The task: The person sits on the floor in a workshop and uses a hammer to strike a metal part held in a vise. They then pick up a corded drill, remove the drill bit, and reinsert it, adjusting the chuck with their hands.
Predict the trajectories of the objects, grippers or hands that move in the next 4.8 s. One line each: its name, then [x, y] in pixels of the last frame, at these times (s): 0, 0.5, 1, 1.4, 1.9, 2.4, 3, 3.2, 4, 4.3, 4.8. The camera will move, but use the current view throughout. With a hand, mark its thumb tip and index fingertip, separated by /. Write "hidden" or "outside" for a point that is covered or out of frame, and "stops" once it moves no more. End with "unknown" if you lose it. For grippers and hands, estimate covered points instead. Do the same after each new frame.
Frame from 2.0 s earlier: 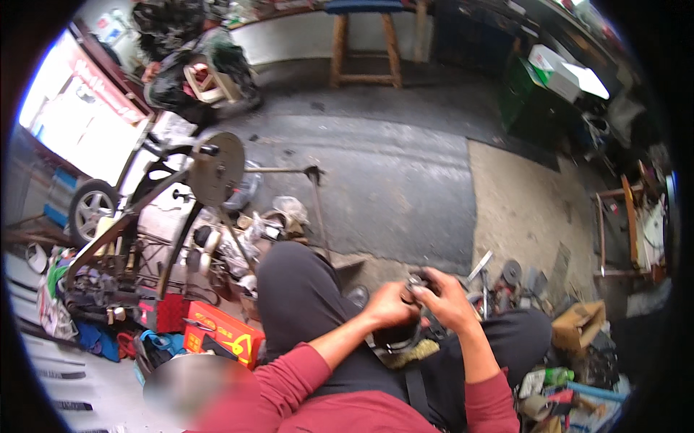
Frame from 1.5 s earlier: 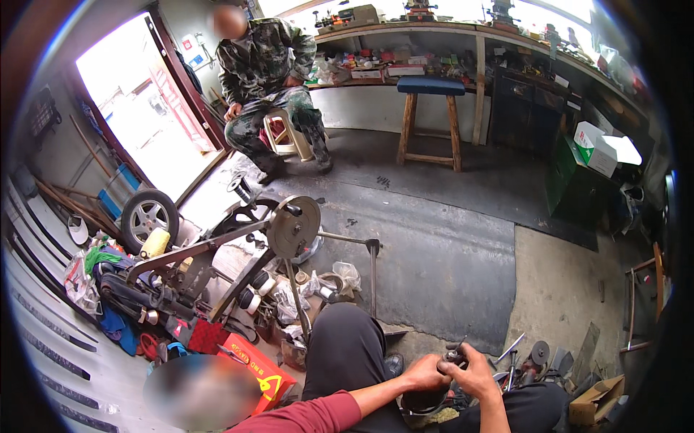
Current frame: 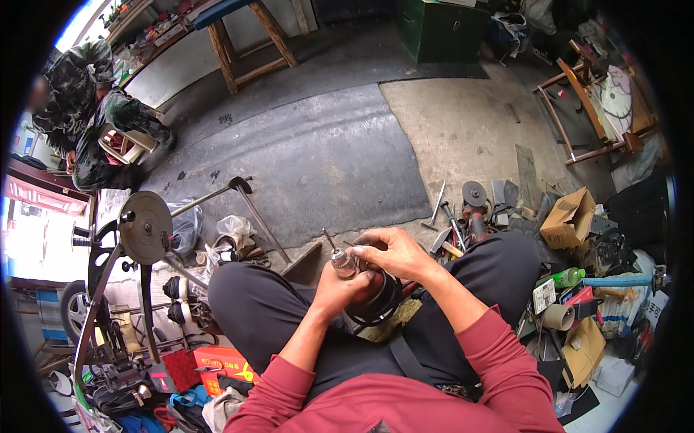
red corded drill with coiled black cord: [367, 289] [367, 288] [366, 292] [368, 292] [370, 299] [369, 304] [370, 300] [366, 303] [338, 310] [343, 311] [349, 309]
small metal chuck key: hidden [367, 244] [359, 253] [360, 253] [363, 265] [368, 268] [380, 266] [370, 271] [350, 272] [360, 272] [362, 268]
left hand: [370, 272]/[368, 263] [369, 271]/[369, 250] [368, 270]/[369, 256] [374, 274]/[377, 267] [378, 282]/[382, 272] [379, 287]/[381, 277] [379, 284]/[383, 277] [376, 288]/[381, 275] [354, 305]/[362, 293] [361, 299]/[366, 290] [367, 293]/[371, 285]
right hand: [357, 249]/[358, 248] [370, 233]/[364, 231] [364, 247]/[362, 243] [365, 254]/[359, 247] [373, 268]/[360, 260] [366, 264]/[367, 268] [380, 243]/[377, 257] [377, 270]/[373, 271] [367, 276]/[350, 272] [377, 269]/[360, 267] [358, 253]/[361, 265]

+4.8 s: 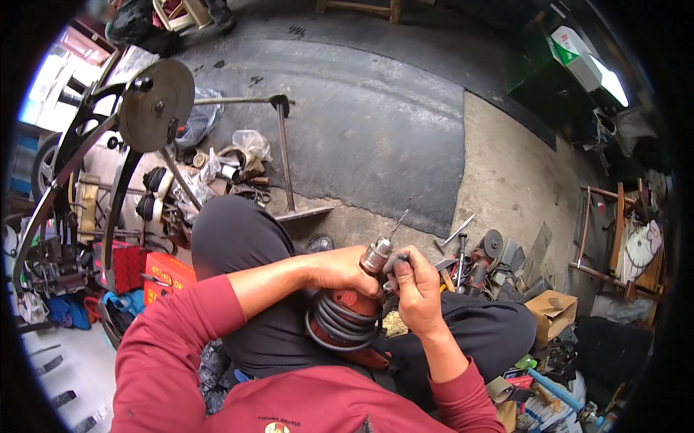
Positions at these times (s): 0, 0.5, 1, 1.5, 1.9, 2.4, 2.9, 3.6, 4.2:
red corded drill with coiled black cord: [350, 304] [352, 310] [351, 309] [349, 313] [348, 315] [353, 319] stops
small metal chuck key: [391, 275] [390, 280] [388, 284] [386, 289] [383, 293] hidden hidden [385, 289] hidden
left hand: [377, 298]/[383, 290] [377, 309]/[393, 288] [368, 301]/[386, 288] [370, 308]/[378, 297] [363, 314]/[379, 300] [363, 317]/[387, 303] [368, 313]/[383, 297] [374, 311]/[385, 302] [383, 310]/[383, 303]
right hand: [398, 259]/[391, 270] [378, 278]/[376, 253] [364, 272]/[378, 262] [387, 298]/[391, 282] [379, 304]/[388, 288] [370, 289]/[375, 263] [371, 280]/[384, 267] [396, 302]/[386, 286] [410, 297]/[399, 289]

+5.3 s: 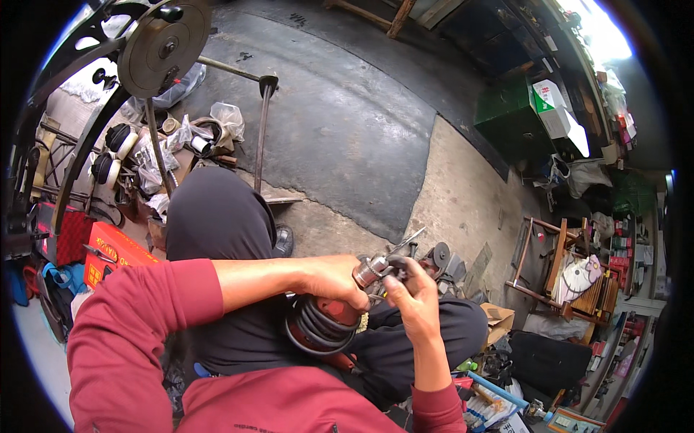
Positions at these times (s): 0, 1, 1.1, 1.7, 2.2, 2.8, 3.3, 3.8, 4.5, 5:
red corded drill with coiled black cord: [335, 311] [332, 311] [333, 312] [335, 310] [332, 312] [333, 309] [334, 306] [337, 292] [328, 306] [332, 302]
small metal chuck key: [393, 276] [382, 298] [382, 297] [381, 281] [381, 288] [390, 286] hidden hidden [376, 284] [369, 280]
left hand: [364, 310]/[360, 301] [356, 309]/[360, 303] [357, 310]/[361, 304] [362, 307]/[357, 300] [362, 308]/[355, 303] [359, 307]/[359, 299] [363, 305]/[362, 294] [360, 297]/[358, 290] [355, 297]/[348, 295] [348, 294]/[354, 293]
right hand: [386, 279]/[384, 266] [394, 293]/[386, 292] [392, 294]/[385, 292] [395, 291]/[390, 286] [386, 289]/[380, 285] [393, 287]/[391, 283] [369, 281]/[367, 257] [358, 268]/[366, 260] [379, 288]/[384, 279] [369, 293]/[374, 281]

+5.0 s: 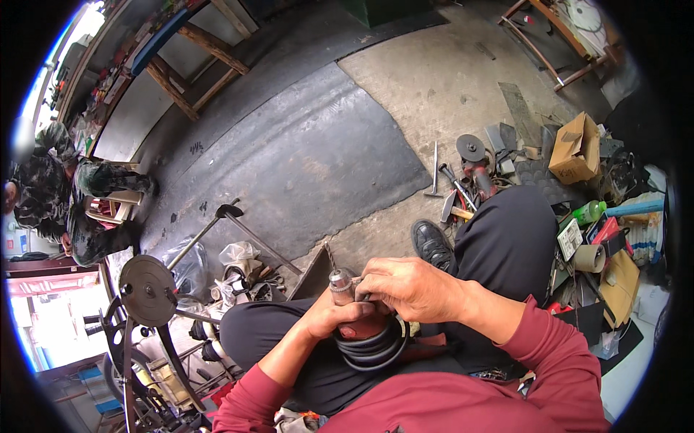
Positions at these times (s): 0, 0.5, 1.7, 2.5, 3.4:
red corded drill with coiled black cord: [362, 326] [364, 328] [372, 331] [375, 317] [372, 318]
small metal chuck key: [362, 292] [360, 293] [379, 286] stops
left hand: [368, 309]/[381, 300] [369, 312]/[380, 297] [386, 314]/[396, 298] [392, 304]/[400, 290] [391, 307]/[400, 292]
right hand: [378, 298]/[363, 292] [373, 296]/[359, 289] [375, 278]/[376, 288] [373, 256]/[372, 271] [375, 262]/[370, 279]

